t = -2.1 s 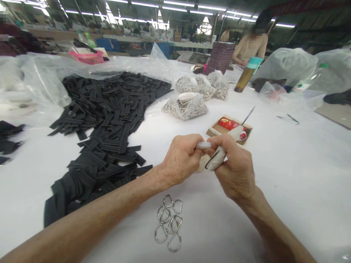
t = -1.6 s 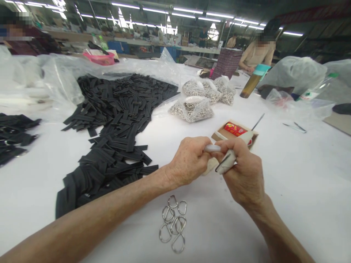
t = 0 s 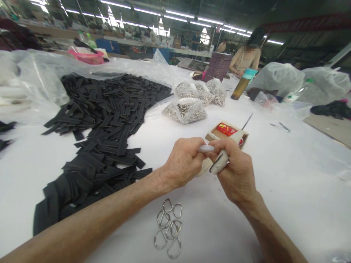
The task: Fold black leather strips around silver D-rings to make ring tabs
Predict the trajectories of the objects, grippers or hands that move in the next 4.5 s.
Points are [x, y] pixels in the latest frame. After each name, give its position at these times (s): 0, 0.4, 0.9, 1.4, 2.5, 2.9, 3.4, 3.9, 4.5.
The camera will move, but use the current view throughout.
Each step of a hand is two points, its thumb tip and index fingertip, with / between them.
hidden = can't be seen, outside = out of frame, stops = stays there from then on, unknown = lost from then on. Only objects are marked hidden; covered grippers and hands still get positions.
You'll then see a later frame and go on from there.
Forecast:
awl with white wrapped handle: [226, 153] [226, 154] [229, 153] [228, 151] [263, 150] [241, 163] [244, 161] [221, 166] [224, 164]
small translucent white glue bottle: [206, 149] [207, 149] [207, 148] [205, 146] [184, 140] [188, 146] [188, 147] [190, 144] [193, 146]
left hand: [203, 154]/[204, 159] [203, 154]/[206, 159] [202, 152]/[206, 156] [207, 151]/[208, 156] [187, 142]/[182, 134] [194, 150]/[190, 138] [193, 152]/[190, 142] [194, 149]/[191, 141] [199, 152]/[194, 147]
right hand: [211, 154]/[214, 155] [210, 156]/[213, 155] [210, 152]/[215, 152] [210, 151]/[215, 152] [256, 156]/[252, 149] [241, 169]/[232, 161] [239, 167]/[232, 159] [221, 175]/[216, 178] [228, 172]/[221, 175]

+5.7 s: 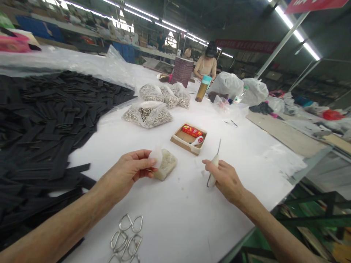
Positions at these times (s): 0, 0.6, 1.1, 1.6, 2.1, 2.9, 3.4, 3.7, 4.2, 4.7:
awl with white wrapped handle: [214, 167] [195, 166] [192, 162] [205, 159] [207, 158] [218, 144] [219, 139] [216, 143] [226, 134] [223, 138]
small translucent white glue bottle: [156, 158] [157, 160] [157, 162] [161, 153] [171, 162] [184, 162] [187, 158] [186, 159] [185, 139] [184, 129]
left hand: [160, 164]/[158, 159] [161, 165]/[160, 162] [163, 166]/[161, 162] [166, 158]/[161, 152] [178, 165]/[176, 160] [185, 168]/[187, 165] [185, 163]/[187, 162] [185, 163]/[186, 165] [184, 143]/[188, 142] [186, 126]/[182, 127]
right hand: [213, 171]/[206, 173] [195, 170]/[195, 175] [198, 172]/[192, 174] [207, 168]/[202, 170] [208, 168]/[204, 171] [202, 144]/[205, 141] [202, 141]/[208, 139] [201, 143]/[204, 141] [213, 131]/[214, 130] [216, 136]/[215, 136]

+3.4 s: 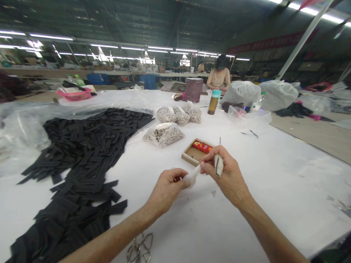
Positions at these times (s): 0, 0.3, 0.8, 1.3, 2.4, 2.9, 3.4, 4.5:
awl with white wrapped handle: [219, 161] [217, 164] [230, 153] [232, 155] [233, 156] [238, 164] [207, 213] outside
small translucent white glue bottle: [191, 178] [191, 179] [192, 157] [195, 145] [195, 145] [193, 151] stops
left hand: [189, 183]/[192, 182] [190, 183]/[192, 184] [190, 162]/[194, 161] [196, 143]/[193, 143] [191, 143]/[192, 137] [132, 175]/[134, 178] outside/[80, 249] [101, 225]/[110, 221]
right hand: [202, 163]/[208, 161] [202, 165]/[205, 163] [215, 151]/[218, 150] [225, 153]/[224, 153] [223, 153]/[224, 155] [224, 160]/[229, 156] [184, 215]/[194, 197] outside

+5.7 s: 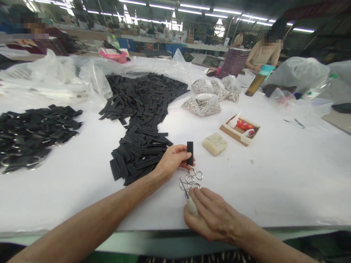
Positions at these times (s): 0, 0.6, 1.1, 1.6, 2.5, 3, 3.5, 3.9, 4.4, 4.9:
awl with white wrapped handle: [191, 205] [227, 162] [220, 160] [222, 156] [219, 175] [221, 165] [224, 163] [222, 165] [223, 162] [220, 164]
black leather strip: [190, 153] [197, 166] [197, 168] [198, 164] [195, 162] [198, 155] [199, 157] [200, 160] stops
silver D-ring: [195, 183] [207, 155] [204, 160] [199, 160] [197, 164] [200, 162] [201, 165] [202, 170] stops
left hand: [193, 154]/[194, 155] [201, 168]/[205, 169] [196, 169]/[203, 172] [201, 166]/[199, 151] [198, 160]/[197, 161] [205, 160]/[208, 158] [204, 161]/[208, 160] [204, 163]/[208, 165] [208, 168]/[211, 164] [206, 167]/[205, 165]
right hand: [196, 210]/[187, 210] [214, 155]/[214, 158] [210, 157]/[210, 160] [215, 156]/[213, 155] [204, 172]/[202, 168] [205, 161]/[212, 157] [207, 160]/[215, 156] [207, 161]/[212, 158] [206, 160]/[214, 158] [206, 162]/[212, 160]

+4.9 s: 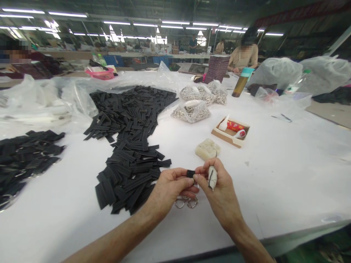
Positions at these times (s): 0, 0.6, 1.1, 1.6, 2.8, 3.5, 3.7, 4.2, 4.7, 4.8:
awl with white wrapped handle: [213, 176] [211, 175] [251, 153] [244, 131] [229, 137] [235, 135] [233, 135] [230, 136] [235, 137] [238, 137]
black leather strip: [190, 175] [190, 175] [190, 175] [192, 162] [194, 163] [197, 162] [198, 163] [199, 166] [202, 166] [203, 166]
silver D-ring: [195, 184] [195, 184] [193, 183] [195, 167] [197, 167] [200, 167] [201, 168] [202, 170] hidden hidden
left hand: [199, 181]/[199, 178] [196, 177]/[197, 179] [197, 175]/[197, 180] [204, 157]/[204, 160] [205, 156]/[202, 158] [206, 155]/[206, 157] [208, 156]/[207, 158] [208, 158]/[207, 163] [207, 160]/[208, 165] [206, 162]/[207, 166]
right hand: [199, 175]/[204, 173] [196, 173]/[202, 171] [234, 150]/[226, 146] [226, 128]/[225, 134] [214, 141]/[218, 145] [215, 137]/[220, 145] [213, 139]/[217, 145] [210, 141]/[216, 147] [212, 141]/[220, 150] [217, 138]/[224, 147]

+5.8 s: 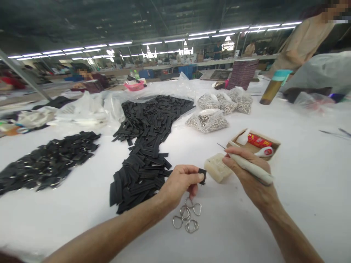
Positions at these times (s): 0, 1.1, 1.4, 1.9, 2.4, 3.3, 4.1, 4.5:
awl with white wrapped handle: [247, 165] [229, 181] [206, 213] [197, 211] [189, 209] [213, 189] [212, 194] [207, 199]
black leather strip: [202, 175] [110, 153] stops
black leather strip: hidden hidden hidden [171, 157] [167, 162] [193, 189] [191, 183] [188, 180]
silver D-ring: [189, 202] [189, 202] [189, 202] hidden hidden [199, 176] [194, 174] [190, 176]
left hand: [205, 177]/[202, 182] [161, 183]/[166, 187] unknown
right hand: [226, 157]/[225, 151] [210, 177]/[213, 177] [198, 207]/[193, 209] unknown

